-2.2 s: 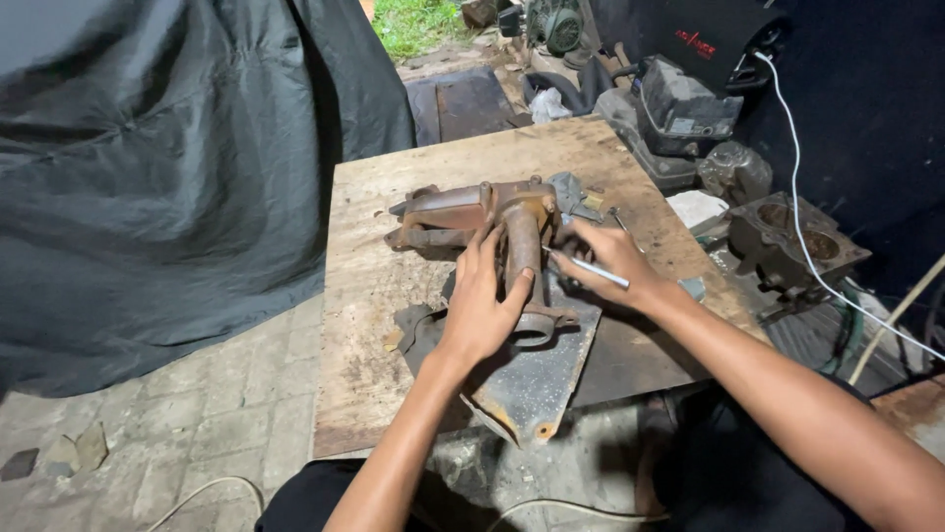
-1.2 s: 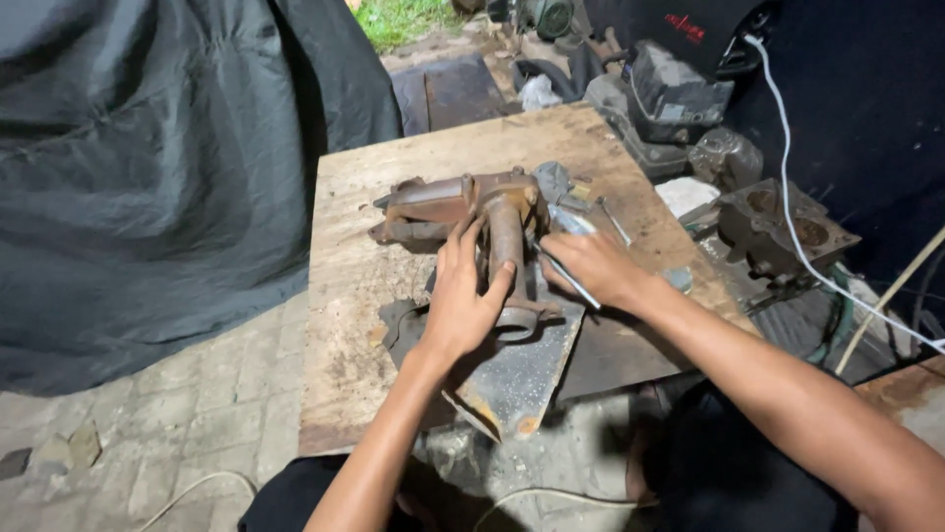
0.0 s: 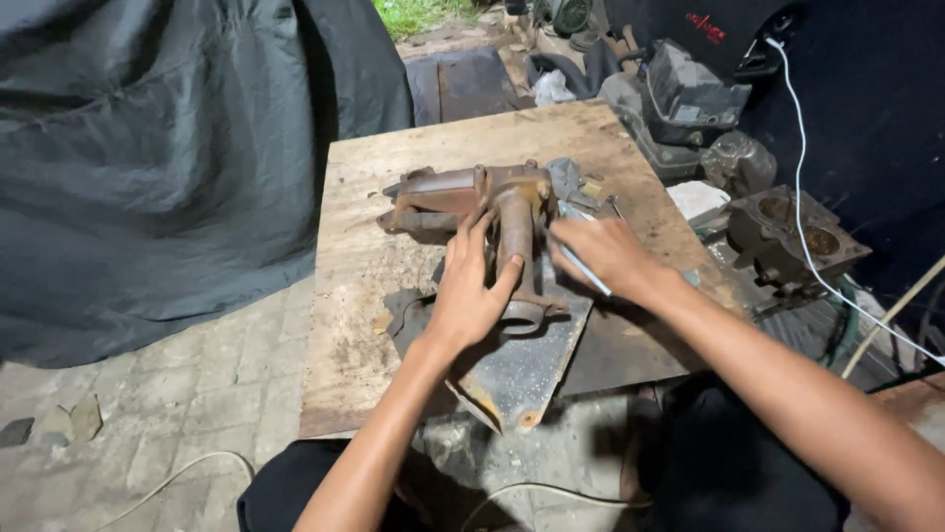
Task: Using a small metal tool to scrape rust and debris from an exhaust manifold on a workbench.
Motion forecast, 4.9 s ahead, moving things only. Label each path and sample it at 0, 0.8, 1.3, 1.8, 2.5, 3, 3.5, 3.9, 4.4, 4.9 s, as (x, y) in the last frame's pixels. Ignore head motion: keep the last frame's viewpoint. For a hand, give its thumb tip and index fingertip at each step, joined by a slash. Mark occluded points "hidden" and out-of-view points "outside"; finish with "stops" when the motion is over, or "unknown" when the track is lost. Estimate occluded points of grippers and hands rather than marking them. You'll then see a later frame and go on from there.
slim silver metal tool: (579, 265) (569, 286) (589, 248) (587, 245) (587, 244) (587, 261) (582, 283) (587, 282) (599, 240) (577, 253)
right hand: (555, 249)/(557, 245) (546, 271)/(545, 261) (559, 232)/(571, 237) (556, 226)/(572, 233) (557, 232)/(566, 231) (560, 252)/(558, 241) (561, 274)/(556, 261) (564, 269)/(559, 256) (570, 224)/(583, 229) (551, 238)/(567, 238)

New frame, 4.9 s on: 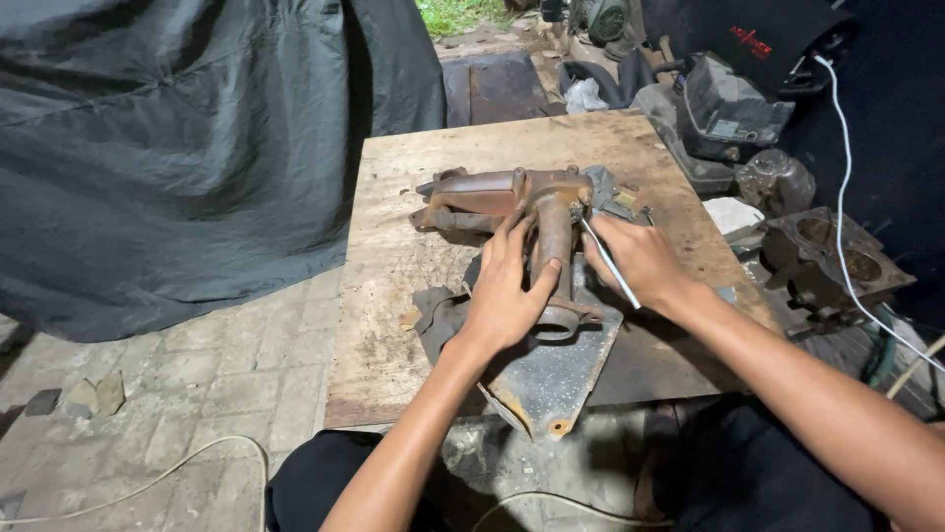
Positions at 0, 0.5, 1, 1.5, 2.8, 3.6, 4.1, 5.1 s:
slim silver metal tool: (610, 262) (600, 291) (602, 299) (630, 266) (606, 283) (610, 278) (609, 260) (621, 262)
right hand: (583, 245)/(600, 246) (578, 272)/(585, 275) (580, 281)/(583, 275) (600, 242)/(610, 246) (581, 270)/(584, 270) (583, 272)/(592, 269) (576, 243)/(586, 245) (586, 274)/(613, 279)

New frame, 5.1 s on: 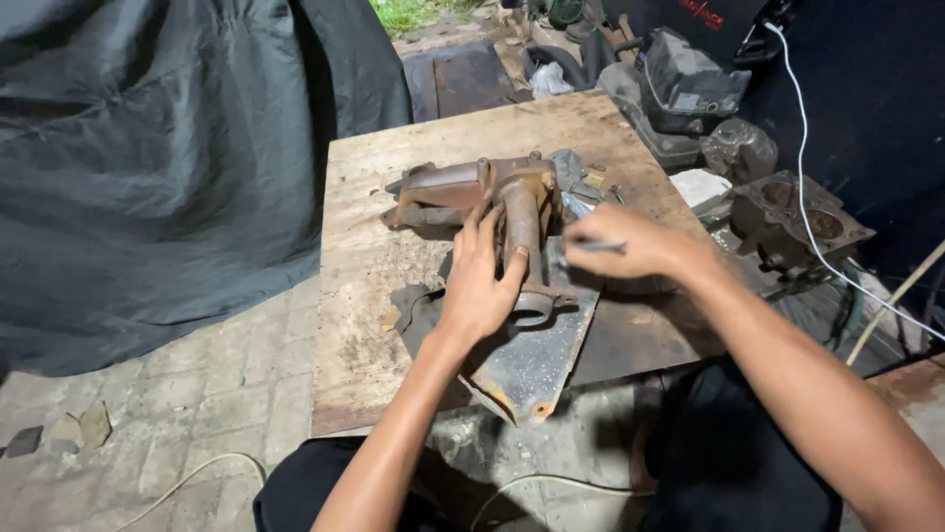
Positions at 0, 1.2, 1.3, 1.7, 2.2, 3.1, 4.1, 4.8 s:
slim silver metal tool: (594, 245) (580, 235) (584, 236) (577, 263) (575, 256) (575, 260) (593, 228) (590, 225)
right hand: (560, 260)/(587, 263) (548, 227)/(553, 226) (552, 231)/(550, 229) (551, 265)/(563, 257) (548, 259)/(556, 255) (550, 252)/(565, 252) (557, 222)/(565, 229) (551, 228)/(576, 242)

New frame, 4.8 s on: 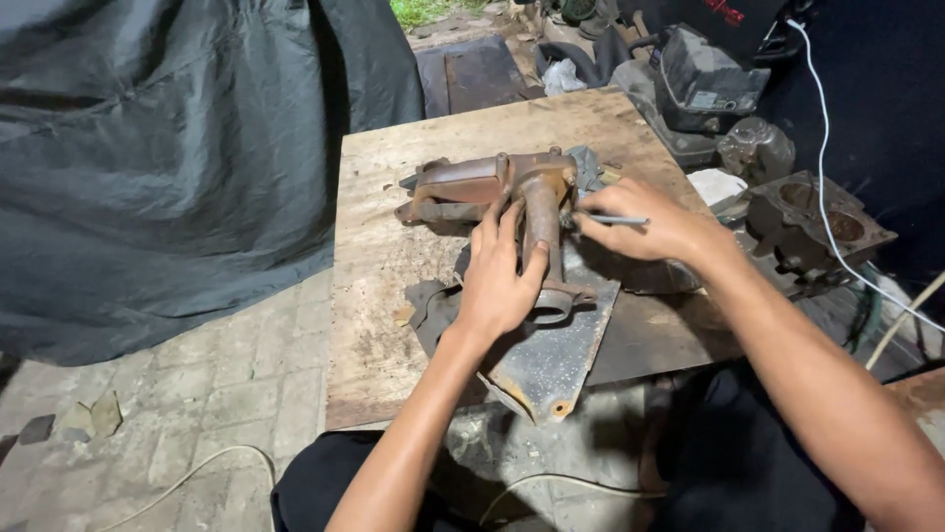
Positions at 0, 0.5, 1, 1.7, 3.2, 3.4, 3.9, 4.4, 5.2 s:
slim silver metal tool: (610, 219) (588, 251) (597, 222) (602, 245) (603, 225) (608, 226) (600, 231) (607, 208) (590, 227)
right hand: (570, 221)/(595, 236) (561, 255)/(576, 254) (568, 234)/(572, 235) (573, 256)/(589, 249) (572, 230)/(588, 243) (572, 230)/(580, 240) (571, 241)/(574, 243) (568, 207)/(588, 221) (572, 249)/(588, 254)

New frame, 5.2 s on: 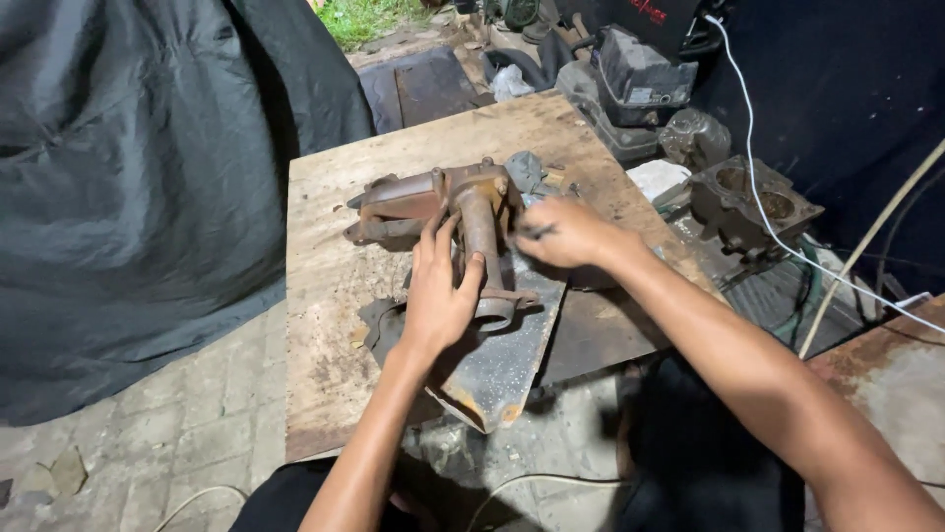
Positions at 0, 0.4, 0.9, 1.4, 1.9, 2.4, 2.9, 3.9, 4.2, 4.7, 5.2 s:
slim silver metal tool: (533, 232) (540, 218) (527, 237) (534, 248) (542, 241) (544, 236) (548, 240) (542, 275) (546, 260) (548, 249) (553, 248)
right hand: (518, 255)/(535, 258) (512, 236)/(519, 241) (507, 258)/(510, 243) (508, 262)/(525, 253) (514, 229)/(518, 225) (514, 215)/(520, 216) (523, 226)/(530, 231) (514, 257)/(522, 256) (518, 245)/(524, 240) (514, 231)/(525, 231) (519, 226)/(530, 226)

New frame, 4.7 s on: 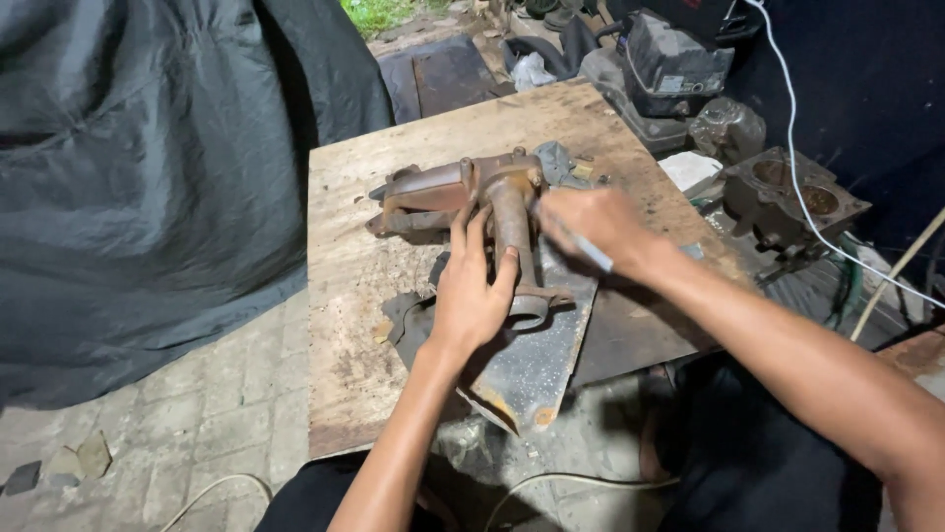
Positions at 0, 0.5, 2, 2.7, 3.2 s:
slim silver metal tool: (577, 241) (583, 240) (566, 269) (566, 263) (566, 247)
right hand: (542, 221)/(553, 221) (548, 216)/(558, 217) (536, 247)/(541, 242) (537, 242)/(541, 234) (535, 219)/(550, 222)

